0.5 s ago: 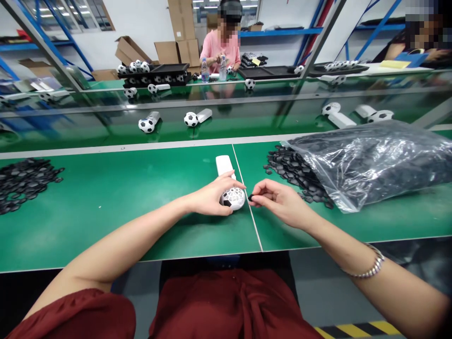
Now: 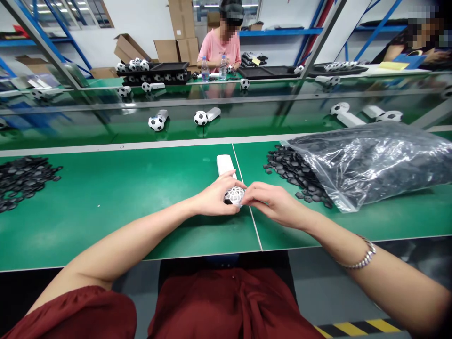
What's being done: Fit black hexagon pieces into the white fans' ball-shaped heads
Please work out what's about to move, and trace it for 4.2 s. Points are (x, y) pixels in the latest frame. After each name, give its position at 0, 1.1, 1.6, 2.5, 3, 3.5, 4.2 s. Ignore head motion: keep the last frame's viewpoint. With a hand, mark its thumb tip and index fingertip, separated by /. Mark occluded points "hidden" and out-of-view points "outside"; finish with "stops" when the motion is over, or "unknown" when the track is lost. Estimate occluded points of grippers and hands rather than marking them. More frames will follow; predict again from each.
black hexagon piece: hidden hidden (233, 202) (225, 203) (226, 203) (225, 202) (223, 200)
left hand: (238, 211)/(246, 192) (235, 214)/(238, 196) (218, 211)/(227, 188) (227, 208)/(228, 193) (227, 209)/(228, 193) (225, 206)/(228, 193) (225, 205)/(226, 190)
right hand: (248, 202)/(243, 207) (272, 171)/(265, 169) (236, 203)/(235, 204) (225, 204)/(230, 200) (225, 204)/(231, 201) (225, 204)/(230, 201) (224, 200)/(228, 199)

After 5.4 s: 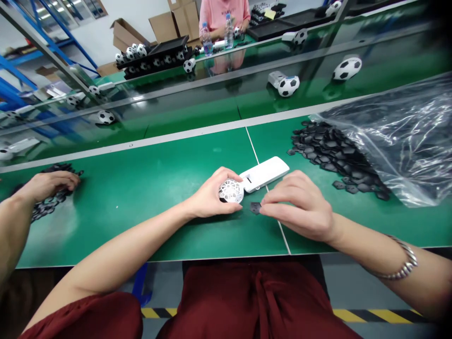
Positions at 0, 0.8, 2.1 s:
black hexagon piece: (256, 207) (242, 202) (239, 195)
right hand: (266, 205)/(259, 212) (247, 200)/(244, 203) (240, 197)/(246, 195)

